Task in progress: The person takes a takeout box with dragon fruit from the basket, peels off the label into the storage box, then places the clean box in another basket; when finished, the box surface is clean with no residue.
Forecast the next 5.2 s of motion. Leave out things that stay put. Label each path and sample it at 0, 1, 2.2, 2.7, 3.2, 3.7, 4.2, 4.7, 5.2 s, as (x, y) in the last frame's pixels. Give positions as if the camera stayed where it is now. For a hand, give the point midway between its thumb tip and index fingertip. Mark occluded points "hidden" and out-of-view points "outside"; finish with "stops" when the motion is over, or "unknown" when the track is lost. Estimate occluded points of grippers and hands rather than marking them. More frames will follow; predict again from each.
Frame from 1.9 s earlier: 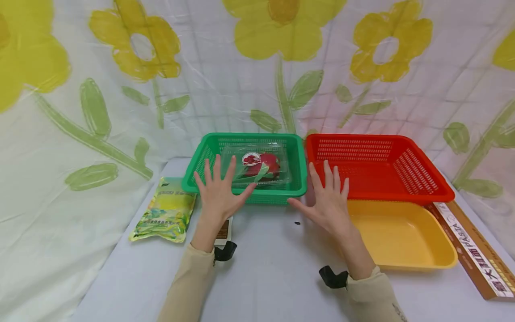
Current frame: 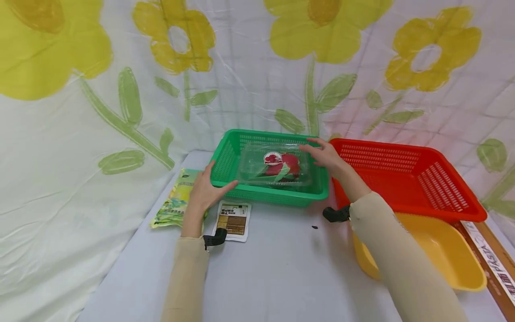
clear takeout box with dragon fruit: (276, 165) (276, 165) (266, 166) (265, 167) (259, 167) (258, 168) (258, 167) (259, 166) (261, 157)
round red and white fruit label: (273, 158) (273, 158) (263, 159) (262, 160) (256, 162) (254, 162) (254, 160) (254, 160) (258, 150)
right hand: (299, 143) (288, 150) (286, 152) (284, 153) (278, 154) (277, 153) (276, 151) (277, 150) (283, 142)

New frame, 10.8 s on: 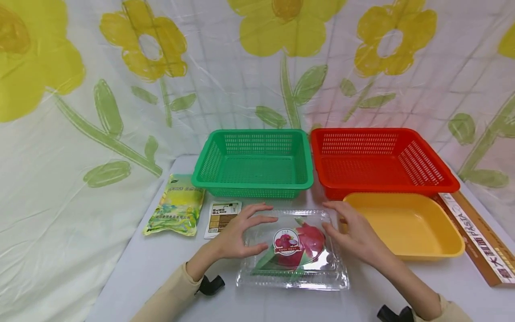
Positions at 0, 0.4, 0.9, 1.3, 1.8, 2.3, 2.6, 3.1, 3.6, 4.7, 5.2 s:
round red and white fruit label: (286, 241) (286, 241) (286, 241) (286, 241) (286, 241) (285, 242) (286, 242) (299, 224) (318, 211) (370, 220) (376, 225)
right hand: (319, 216) (299, 225) (284, 236) (284, 232) (286, 231) (287, 234) (288, 232) (302, 213) (322, 203) (374, 213) (379, 217)

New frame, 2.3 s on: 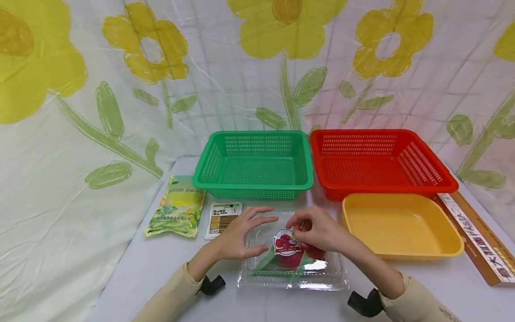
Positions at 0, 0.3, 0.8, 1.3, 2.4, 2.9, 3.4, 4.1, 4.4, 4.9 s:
round red and white fruit label: (286, 242) (286, 242) (299, 224) (318, 211) (370, 220) (376, 225) stops
right hand: (287, 234) (288, 233) (302, 213) (322, 203) (374, 213) (378, 217) (379, 215) (377, 218) (377, 220) (372, 212)

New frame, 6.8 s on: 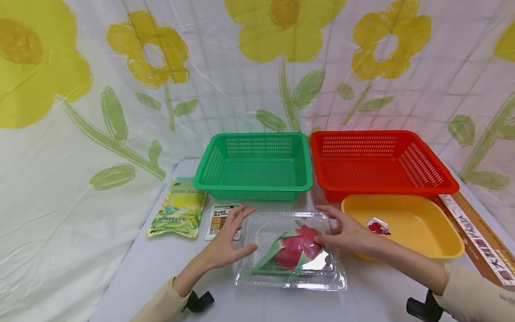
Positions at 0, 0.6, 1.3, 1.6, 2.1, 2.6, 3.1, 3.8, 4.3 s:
clear takeout box with dragon fruit: (291, 250) (291, 250) (291, 250) (291, 251) (291, 250) (292, 246) (301, 220) (340, 166) (361, 149)
left hand: (253, 228) (252, 233) (253, 238) (253, 238) (252, 237) (252, 231) (263, 205) (297, 150) (321, 129)
right hand: (313, 222) (317, 228) (317, 234) (318, 234) (318, 234) (319, 230) (333, 203) (369, 149) (384, 128)

